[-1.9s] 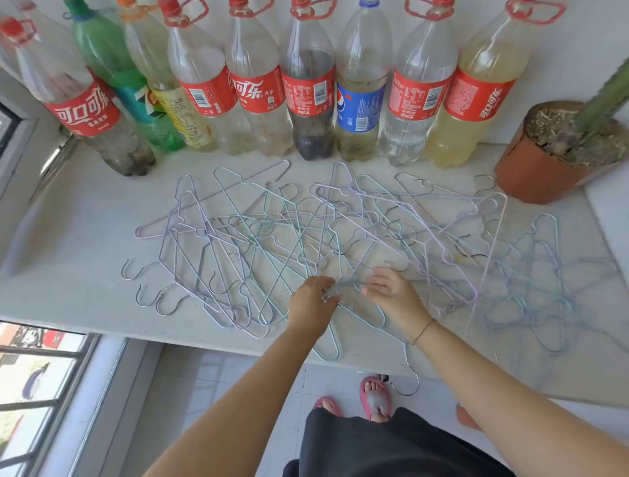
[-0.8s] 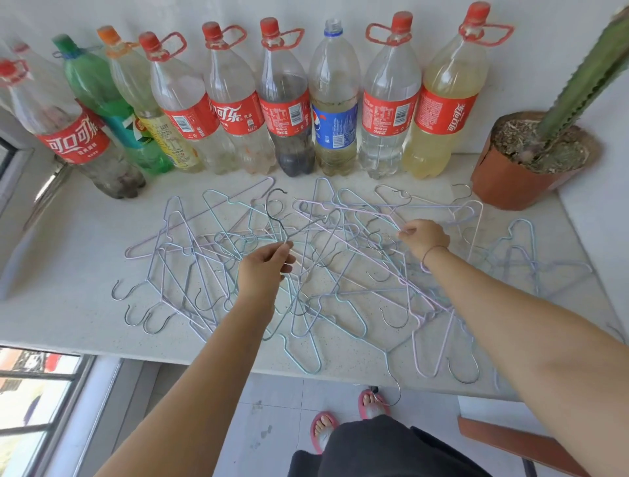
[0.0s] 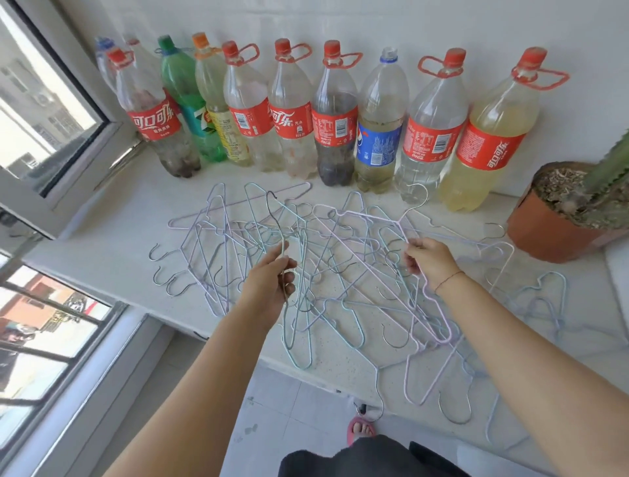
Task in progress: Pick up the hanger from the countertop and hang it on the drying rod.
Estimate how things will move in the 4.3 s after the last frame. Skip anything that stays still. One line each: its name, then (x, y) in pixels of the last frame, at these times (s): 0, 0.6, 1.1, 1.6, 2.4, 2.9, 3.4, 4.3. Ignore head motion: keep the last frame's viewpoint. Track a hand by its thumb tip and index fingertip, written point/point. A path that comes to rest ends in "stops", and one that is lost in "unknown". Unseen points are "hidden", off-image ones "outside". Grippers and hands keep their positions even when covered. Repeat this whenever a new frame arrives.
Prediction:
pale mint wire hanger: (284, 280) (122, 424) hidden hidden hidden hidden hidden hidden
light pink wire hanger: (391, 261) (272, 318) outside hidden hidden hidden hidden hidden
left hand: (286, 261)/(292, 244) (97, 420)/(99, 400) unknown
right hand: (406, 249)/(403, 249) (270, 305)/(258, 303) outside unknown

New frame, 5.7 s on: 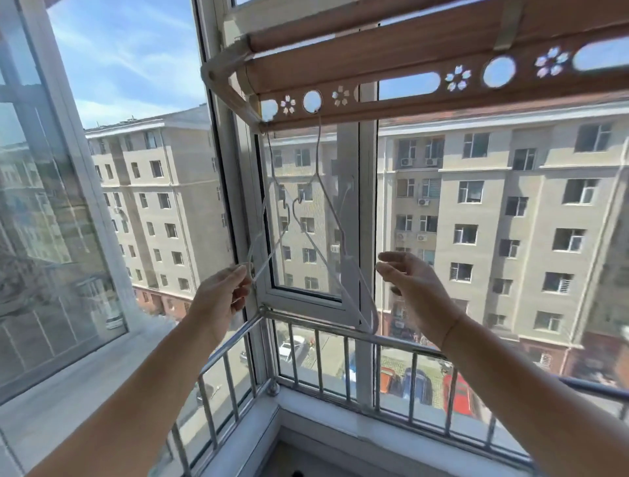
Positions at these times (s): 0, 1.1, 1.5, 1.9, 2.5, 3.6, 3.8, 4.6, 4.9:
left hand: (245, 271)/(254, 269) outside unknown

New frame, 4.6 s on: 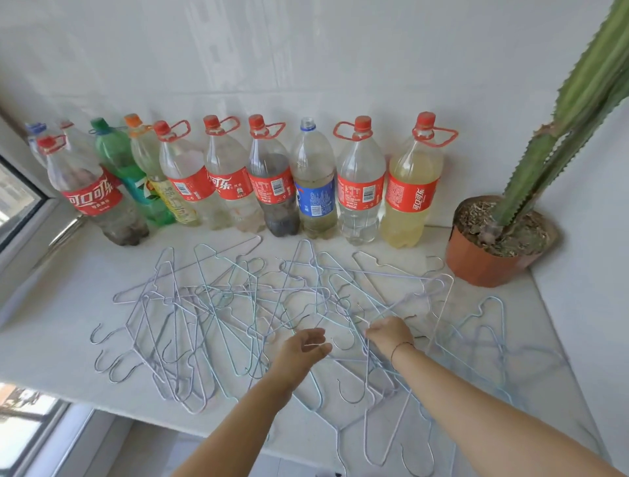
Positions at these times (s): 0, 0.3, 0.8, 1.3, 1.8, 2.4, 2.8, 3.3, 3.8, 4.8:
pink wire hanger: (405, 359) (399, 352) (385, 330) (315, 306) (296, 311) (211, 349) outside hidden hidden hidden
teal wire hanger: (369, 320) (369, 320) (369, 320) (376, 319) (382, 337) (338, 356) outside hidden hidden hidden
left hand: (329, 346)/(326, 333) (349, 328)/(351, 324) (377, 302)/(389, 302) (328, 281)/(339, 277) (294, 276)/(304, 267) (200, 305)/(209, 294) outside unknown
right hand: (367, 333)/(378, 339) (371, 324)/(370, 320) (384, 301)/(388, 299) (402, 339)/(397, 336) (382, 352)/(378, 353) (309, 300)/(302, 302) (123, 436)/(98, 453) unknown

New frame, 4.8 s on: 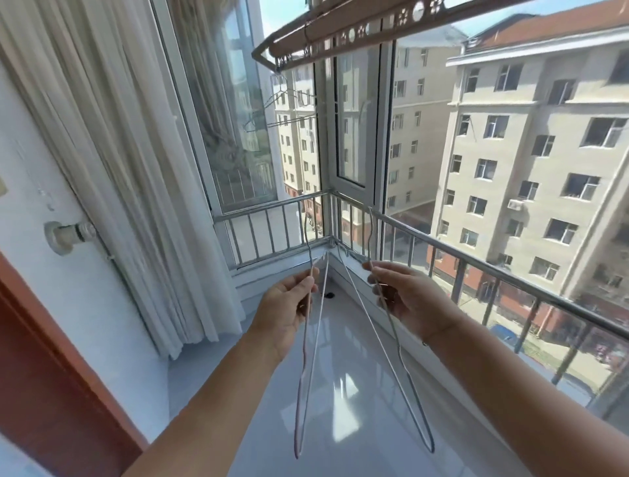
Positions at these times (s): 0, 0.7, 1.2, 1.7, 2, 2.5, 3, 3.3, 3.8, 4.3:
pink wire hanger: (311, 339) (270, 205) (287, 151) (288, 125) (297, 117) (299, 116) (299, 110) (302, 118) (307, 123) (291, 120)
teal wire hanger: (386, 334) (319, 195) (318, 143) (313, 126) (322, 123) (327, 127) (326, 129) (327, 130) (327, 129) (311, 131)
left hand: (312, 281)/(319, 272) (270, 162)/(276, 159) (283, 112)/(289, 110) (284, 88)/(290, 86) (293, 86)/(299, 85) (298, 82)/(303, 83) (293, 80)/(298, 79) (299, 88)/(306, 87) (297, 97)/(305, 102) (316, 174)/(321, 176)
right hand: (370, 272)/(363, 266) (302, 141)/(298, 139) (304, 102)/(303, 100) (302, 84)/(301, 82) (309, 87)/(307, 85) (317, 89)/(316, 88) (317, 90)/(316, 88) (317, 90)/(317, 89) (318, 90)/(317, 93) (332, 156)/(352, 156)

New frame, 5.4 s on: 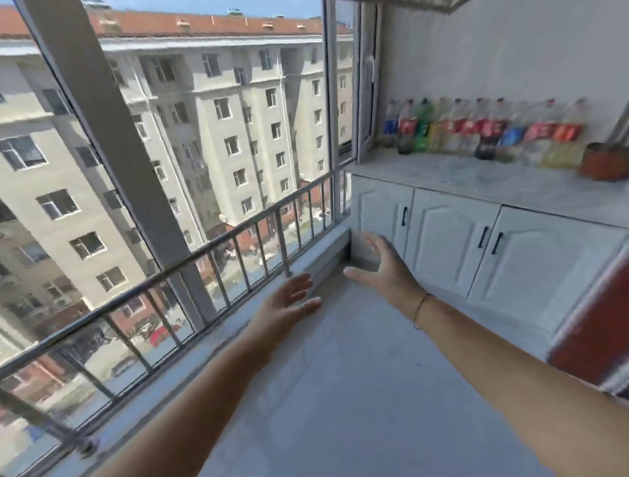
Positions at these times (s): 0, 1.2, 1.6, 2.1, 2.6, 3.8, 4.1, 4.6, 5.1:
mint green wire hanger: hidden hidden hidden hidden (473, 147) (469, 153) (459, 152) (454, 151) (454, 147)
pale pinkish-white wire hanger: hidden hidden hidden hidden hidden hidden (477, 167) (478, 168) (491, 155)
left hand: (320, 302)/(312, 273) (479, 177)/(479, 171) (493, 157)/(491, 153) (484, 148)/(482, 147) (477, 152)/(474, 154) (472, 157)/(472, 160) (461, 148)/(461, 149) (454, 146)/(455, 147) (450, 142)/(454, 141)
right hand: (343, 268)/(361, 232) (518, 177)/(524, 172) (522, 156)/(524, 154) (502, 154)/(501, 155) (485, 157)/(482, 161) (481, 156)/(477, 158) (488, 171)/(485, 171) (487, 173)/(485, 173) (497, 155)/(497, 154)

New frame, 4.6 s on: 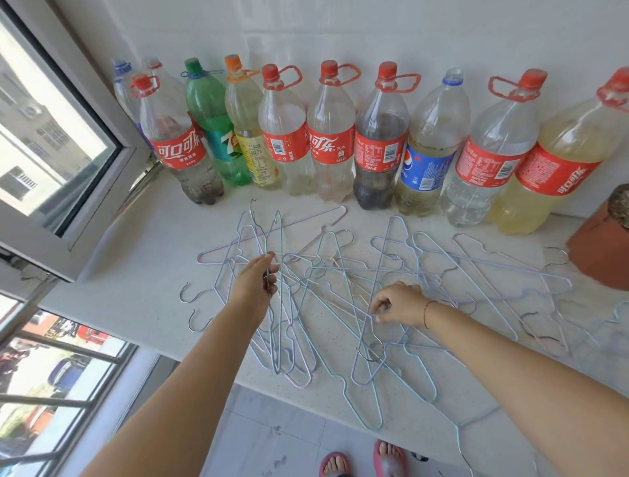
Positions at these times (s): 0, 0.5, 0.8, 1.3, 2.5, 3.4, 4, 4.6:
mint green wire hanger: (273, 285) (265, 284) (265, 308) (157, 449) hidden hidden hidden hidden
pale pinkish-white wire hanger: (352, 295) (375, 287) (375, 293) (276, 360) hidden hidden hidden hidden
left hand: (273, 256)/(278, 255) (254, 260)/(264, 255) (249, 274)/(258, 268) (130, 423)/(134, 399) unknown
right hand: (373, 317)/(369, 311) (391, 290)/(390, 288) (382, 278)/(378, 276) (266, 357)/(232, 334) unknown

